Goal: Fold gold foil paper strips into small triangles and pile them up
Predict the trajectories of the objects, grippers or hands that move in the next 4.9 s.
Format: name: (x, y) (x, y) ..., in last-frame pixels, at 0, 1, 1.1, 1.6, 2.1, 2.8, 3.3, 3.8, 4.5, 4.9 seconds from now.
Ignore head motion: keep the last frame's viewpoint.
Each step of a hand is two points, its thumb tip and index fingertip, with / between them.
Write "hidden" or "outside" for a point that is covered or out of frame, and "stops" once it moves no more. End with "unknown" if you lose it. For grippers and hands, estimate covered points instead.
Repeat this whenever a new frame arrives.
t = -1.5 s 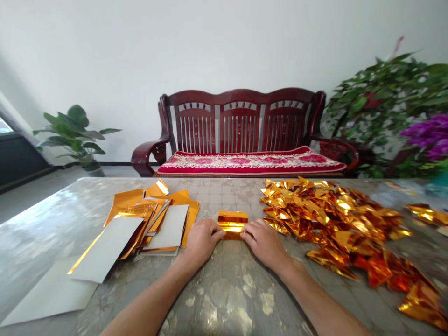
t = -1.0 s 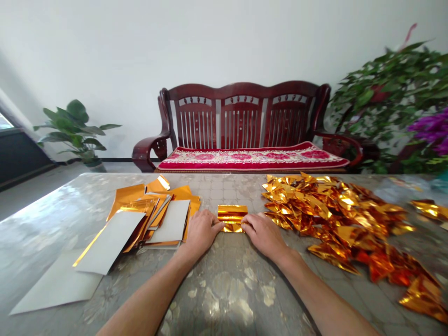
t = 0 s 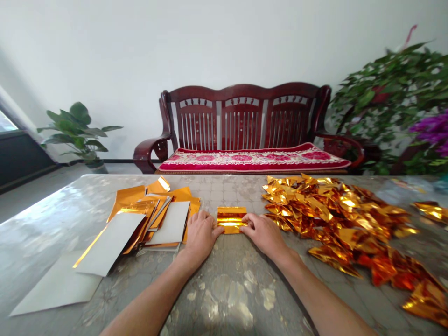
gold foil paper sheet: (232, 220) (232, 220) (232, 220) (232, 220) (232, 220) (228, 229) (229, 230) (228, 253) (236, 219) (235, 223)
left hand: (222, 227)/(215, 230) (221, 228)/(219, 230) (223, 229)/(224, 232) (225, 238)/(230, 234) (228, 245)/(230, 234) (235, 251)/(238, 246) (232, 244)/(234, 248) (224, 236)/(226, 219) (222, 223)/(226, 227) (229, 232)/(228, 238)
right hand: (243, 226)/(243, 223) (243, 226)/(244, 226) (243, 226)/(244, 226) (243, 226)/(246, 225) (245, 237)/(240, 235) (249, 226)/(247, 224) (243, 229)/(245, 223) (237, 237)/(234, 233) (249, 224)/(242, 225) (244, 232)/(244, 236)

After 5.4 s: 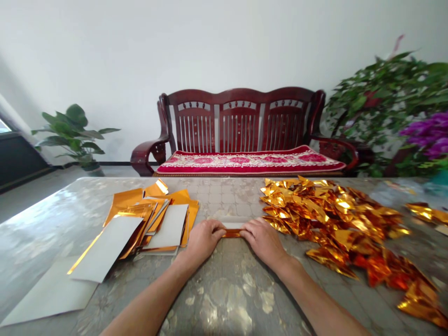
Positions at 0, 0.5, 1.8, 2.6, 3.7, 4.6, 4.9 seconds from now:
left hand: (223, 230)/(224, 233) (222, 227)/(222, 230) (230, 239)/(235, 238) (225, 251)/(233, 242) (222, 235)/(222, 228) (227, 256)/(236, 261) (228, 249)/(234, 246)
right hand: (241, 231)/(241, 234) (242, 230)/(242, 231) (244, 230)/(241, 226) (248, 230)/(249, 223) (244, 235)/(234, 236) stops

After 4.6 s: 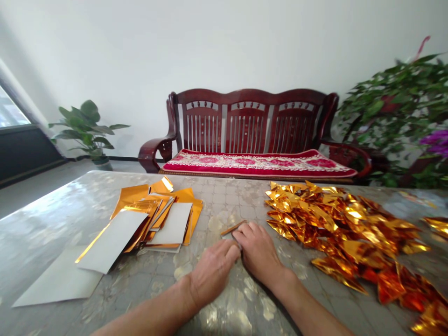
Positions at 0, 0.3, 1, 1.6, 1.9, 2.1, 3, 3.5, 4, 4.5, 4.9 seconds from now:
left hand: (230, 258)/(238, 264) (231, 251)/(236, 248) (230, 237)/(229, 242) (227, 231)/(224, 237) (226, 230)/(222, 236) (227, 230)/(222, 236) (231, 235)/(231, 238) (230, 247)/(238, 239) (231, 250)/(237, 237) (227, 247)/(231, 238) (225, 243)/(227, 242)
right hand: (240, 240)/(236, 240) (243, 239)/(236, 240) (247, 231)/(244, 235) (245, 227)/(247, 233) (246, 227)/(249, 232) (246, 227)/(249, 233) (247, 227)/(254, 222) (246, 230)/(246, 234) (242, 230)/(249, 229) (250, 228)/(252, 228) (242, 237)/(245, 240)

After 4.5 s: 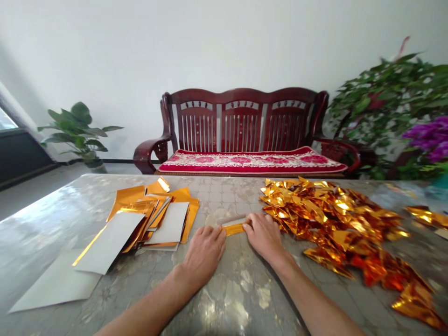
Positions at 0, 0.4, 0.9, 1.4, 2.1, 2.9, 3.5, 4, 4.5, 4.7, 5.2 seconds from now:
left hand: (224, 243)/(227, 234) (222, 239)/(224, 238) (222, 235)/(221, 235) (224, 234)/(224, 237) (221, 233)/(224, 236) (214, 232)/(221, 233) (222, 231)/(220, 236) stops
right hand: (245, 224)/(248, 224) (238, 232)/(241, 236) (235, 228)/(237, 232) (232, 232)/(234, 235) (233, 231)/(234, 233) (231, 229)/(233, 234) (231, 229)/(234, 233) (232, 227)/(236, 237) (237, 229)/(238, 235) stops

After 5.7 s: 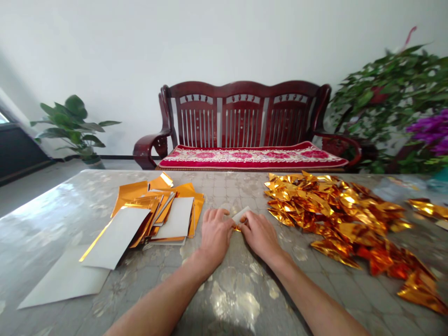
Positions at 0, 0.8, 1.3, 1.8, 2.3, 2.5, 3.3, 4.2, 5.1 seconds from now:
gold foil paper sheet: (237, 221) (241, 222) (241, 227) (243, 229) (247, 236) (247, 238) stops
left hand: (233, 226)/(235, 227) (239, 241)/(238, 245) (244, 249)/(241, 252) (248, 247)/(247, 245) (248, 255)/(250, 245) (245, 256)/(246, 242) (245, 254)/(246, 240) stops
right hand: (242, 223)/(243, 223) (248, 224)/(246, 224) (249, 224)/(247, 227) (249, 220)/(250, 219) (249, 225)/(248, 222) (248, 225)/(248, 226) (247, 224)/(244, 227) (246, 228)/(245, 232) (248, 231)/(245, 235)

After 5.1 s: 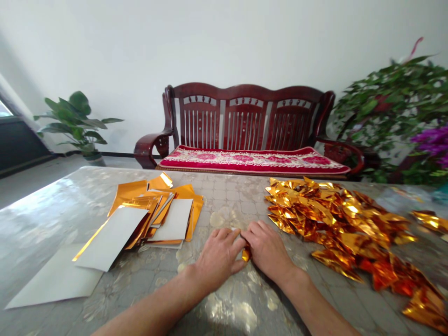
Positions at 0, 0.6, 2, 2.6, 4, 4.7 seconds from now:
gold foil paper sheet: (245, 248) (247, 246) (242, 232) stops
left hand: (244, 261)/(246, 244) (245, 261)/(248, 251) (231, 246)/(240, 240) (243, 252)/(249, 243) (248, 258)/(249, 247) (232, 234)/(232, 218)
right hand: (247, 237)/(244, 241) (255, 237)/(246, 244) (254, 238)/(248, 235) (251, 234)/(251, 236) (251, 231)/(248, 227) (250, 231)/(249, 226)

